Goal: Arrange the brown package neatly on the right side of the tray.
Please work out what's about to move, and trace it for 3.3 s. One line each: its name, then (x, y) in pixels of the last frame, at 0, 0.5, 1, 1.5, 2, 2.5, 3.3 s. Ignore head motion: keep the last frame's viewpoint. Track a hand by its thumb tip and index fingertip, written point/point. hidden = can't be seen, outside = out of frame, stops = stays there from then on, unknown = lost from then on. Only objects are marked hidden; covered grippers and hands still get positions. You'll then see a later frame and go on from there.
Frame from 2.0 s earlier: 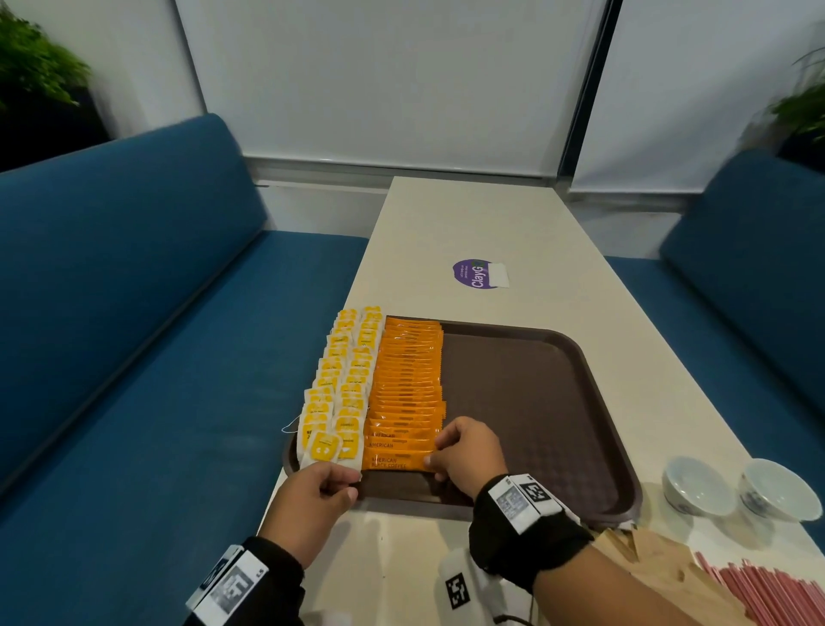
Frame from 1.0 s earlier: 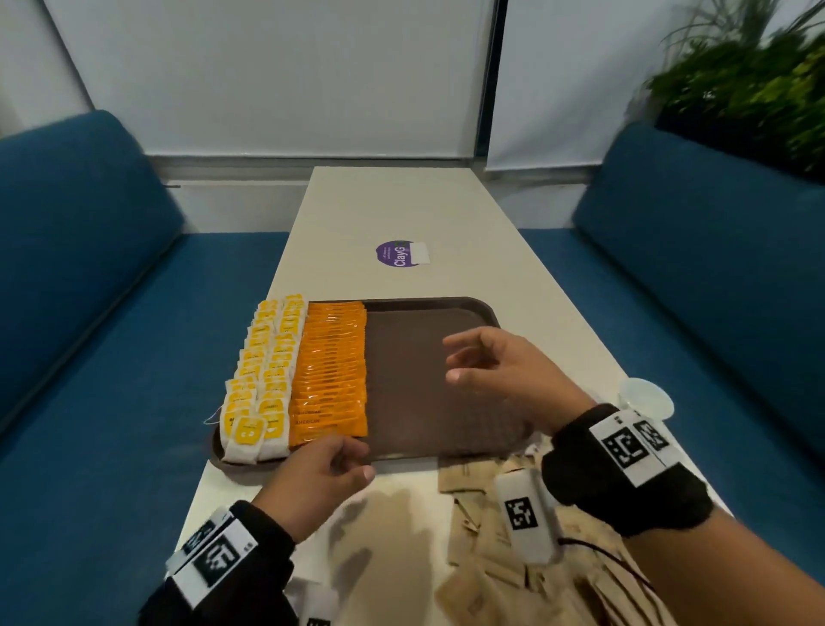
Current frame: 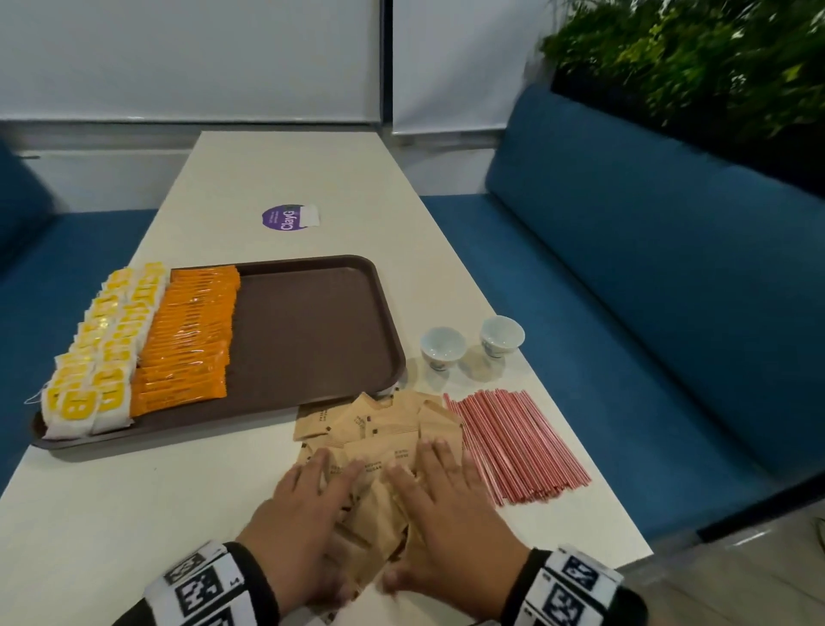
bunch of brown paper packets: (371, 497) (340, 498) (328, 495) (341, 493) (341, 491) (315, 476) (254, 446)
left hand: (352, 570)/(369, 445) (306, 545)/(294, 437) (317, 526)/(292, 435) (360, 496)/(330, 422) (350, 498)/(319, 427) (345, 489)/(313, 427) (260, 432)/(240, 400)
right hand: (373, 573)/(382, 447) (382, 582)/(359, 450) (367, 555)/(336, 465) (367, 552)/(337, 457) (386, 522)/(358, 446) (336, 506)/(316, 427) (352, 410)/(344, 386)

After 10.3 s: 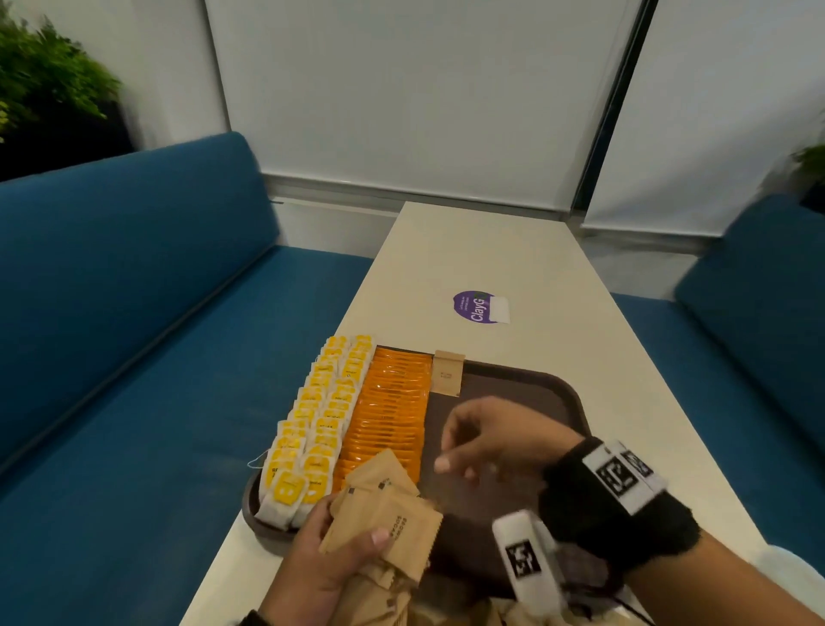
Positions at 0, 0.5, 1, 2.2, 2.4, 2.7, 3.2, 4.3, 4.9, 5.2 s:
bunch of brown paper packets: hidden hidden hidden (374, 544) (379, 566) (371, 575) (382, 504) (381, 473) (383, 485) (372, 491)
brown paper packet: hidden (422, 543) hidden (441, 383) (441, 383) (441, 383) (441, 383) hidden hidden hidden
brown paper packet: hidden hidden hidden (377, 514) (379, 518) (376, 532) (453, 397) (445, 389) stops
brown paper packet: hidden hidden hidden hidden hidden hidden hidden hidden (405, 461) (420, 451)
right hand: (430, 465)/(440, 450) (431, 542)/(438, 523) unknown

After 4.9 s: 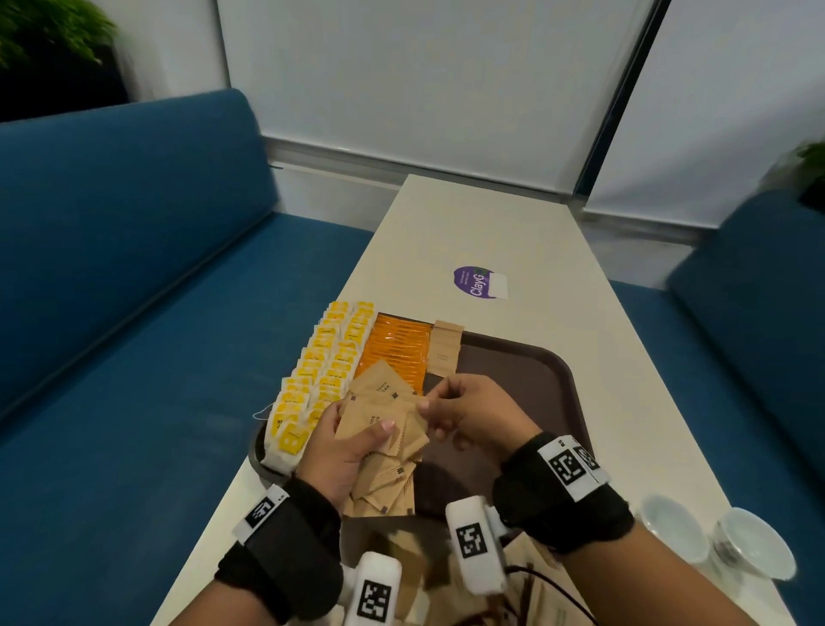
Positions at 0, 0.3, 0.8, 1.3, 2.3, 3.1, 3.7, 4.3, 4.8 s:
bunch of brown paper packets: (384, 439) (374, 443) (380, 432) (378, 429) (393, 455) (385, 444) (386, 444) (398, 477) (380, 474)
brown paper packet: (407, 416) (422, 406) (457, 370) (442, 369) (443, 353) (443, 353) hidden hidden hidden
brown paper packet: hidden hidden hidden hidden (401, 388) (446, 375) (440, 370) (443, 362) (443, 362)
brown paper packet: hidden hidden hidden hidden hidden hidden hidden (412, 412) (432, 405)
left hand: (390, 421)/(369, 396) (380, 422)/(365, 400) (385, 412)/(370, 392) (385, 407)/(372, 388) (411, 436)/(395, 407) (414, 456)/(393, 406) (417, 436)/(390, 403) (416, 461)/(411, 421) (394, 452)/(388, 411)
right hand: (416, 404)/(423, 406) (433, 396)/(436, 401) (464, 371)/(465, 370) (457, 360)/(458, 371) (410, 396)/(418, 404) (451, 378)/(460, 388) (444, 376)/(454, 380) (412, 407)/(420, 411) (443, 396)/(446, 399)

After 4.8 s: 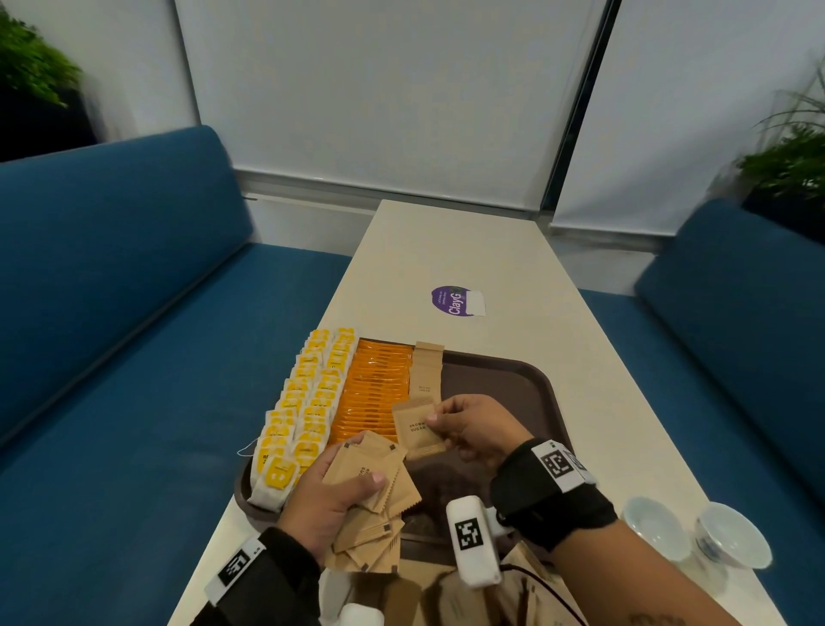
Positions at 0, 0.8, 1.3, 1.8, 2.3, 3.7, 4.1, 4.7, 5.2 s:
bunch of brown paper packets: (370, 501) (369, 489) (376, 487) (371, 500) (380, 502) (368, 494) (372, 496) (397, 481) (402, 493)
brown paper packet: (418, 427) (424, 398) (423, 391) (423, 391) hidden hidden hidden hidden hidden
brown paper packet: hidden hidden (365, 454) (360, 453) (391, 419) (429, 412) stops
left hand: (382, 478)/(374, 437) (379, 466)/(368, 428) (387, 454)/(373, 418) (375, 443)/(377, 429) (381, 454)/(383, 447) (364, 459)/(367, 455) (370, 459)/(373, 456) (394, 442)/(394, 433) (401, 450)/(397, 427)
right hand: (428, 417)/(431, 420) (430, 388)/(436, 398) (397, 398)/(413, 394) (378, 466)/(387, 430) (411, 413)/(418, 412) (437, 403)/(445, 411) (435, 408)/(438, 403) (439, 405)/(443, 405) (416, 451)/(430, 454)

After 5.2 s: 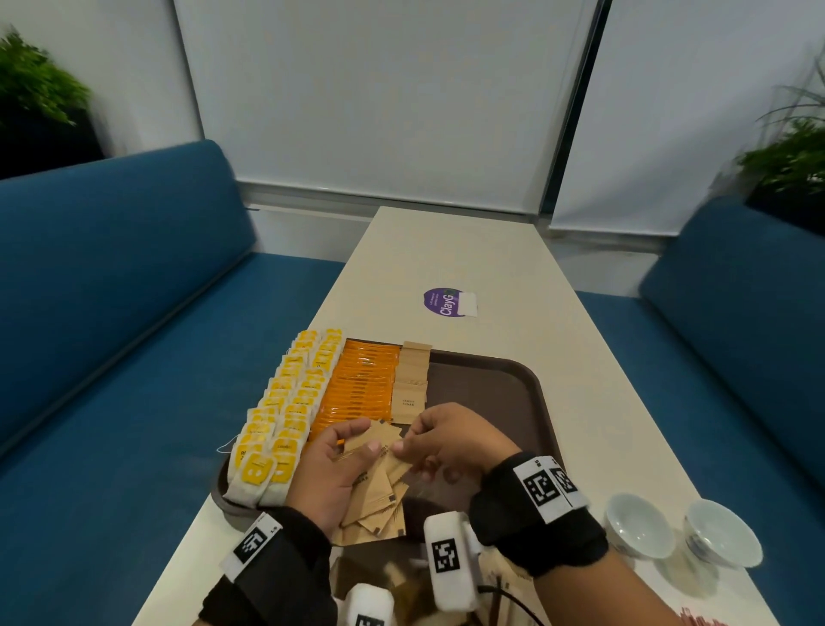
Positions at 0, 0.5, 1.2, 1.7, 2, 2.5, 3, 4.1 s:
bunch of brown paper packets: (375, 488) (369, 484) (353, 488) (348, 495) (354, 493) (359, 500) (354, 512) (344, 494)
brown paper packet: (374, 444) (384, 432) (437, 370) (411, 416) (409, 414) hidden hidden hidden
brown paper packet: hidden hidden hidden hidden hidden (353, 462) (354, 467) (408, 421)
left hand: (376, 445)/(372, 422) (371, 440)/(367, 429) (352, 452)/(350, 448) (344, 455)/(345, 452) (348, 450)/(350, 443) (322, 424)/(355, 432) (338, 423)/(363, 440) (337, 459)/(338, 447)
right hand: (389, 445)/(402, 448) (392, 437)/(394, 429) (442, 366)/(445, 367) (411, 408)/(423, 403) (407, 399)/(430, 383) (343, 466)/(360, 443) (350, 473)/(354, 469) (413, 405)/(422, 411)

